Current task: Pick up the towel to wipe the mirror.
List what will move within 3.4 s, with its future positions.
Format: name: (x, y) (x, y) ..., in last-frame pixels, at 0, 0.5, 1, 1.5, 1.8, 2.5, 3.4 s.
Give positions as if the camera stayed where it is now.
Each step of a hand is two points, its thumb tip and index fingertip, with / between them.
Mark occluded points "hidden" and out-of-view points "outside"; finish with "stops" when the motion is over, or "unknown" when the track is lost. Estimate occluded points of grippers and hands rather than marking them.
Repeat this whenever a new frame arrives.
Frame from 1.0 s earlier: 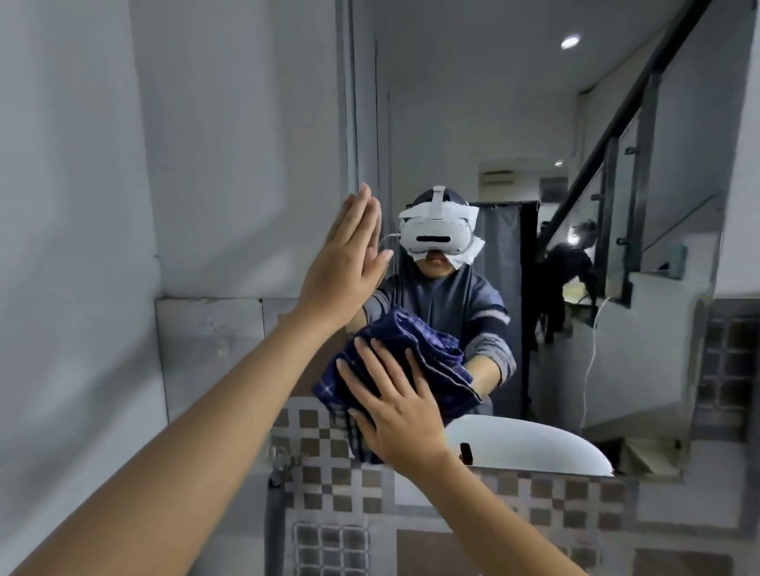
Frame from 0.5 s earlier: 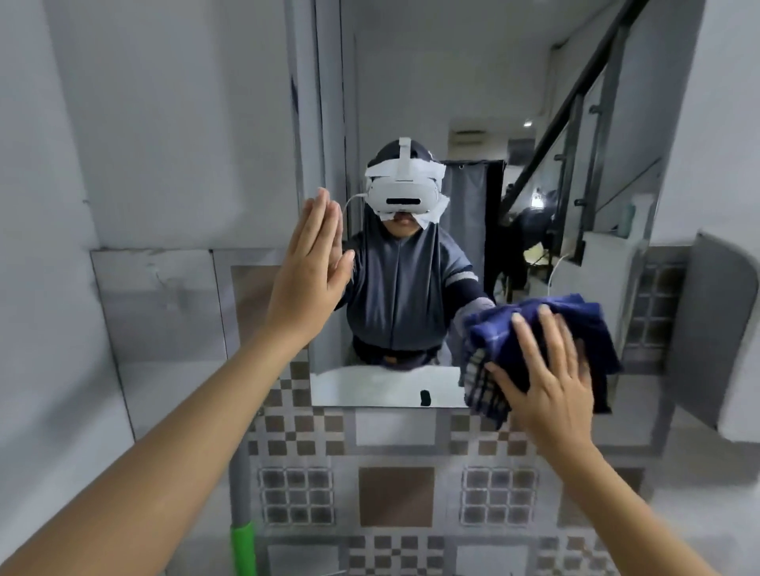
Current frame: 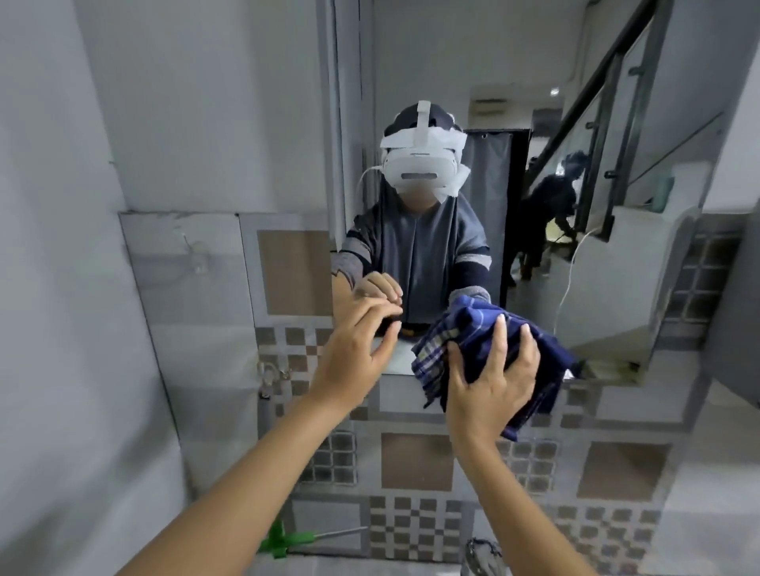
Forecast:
blue plaid towel: (489, 366) (412, 371) (388, 387) (292, 564) outside (220, 384) (189, 290)
left hand: (398, 322)/(399, 309) (360, 330)/(360, 325) (356, 325)/(357, 322) (305, 428)/(325, 424) (277, 494)/(295, 484) (170, 321)/(181, 304) (148, 232)/(163, 230)
right hand: (454, 343)/(498, 320) (366, 362)/(395, 325) (383, 388)/(401, 340) (322, 454)/(295, 429) (322, 501)/(312, 503) (255, 294)/(248, 291) (219, 241)/(218, 245)

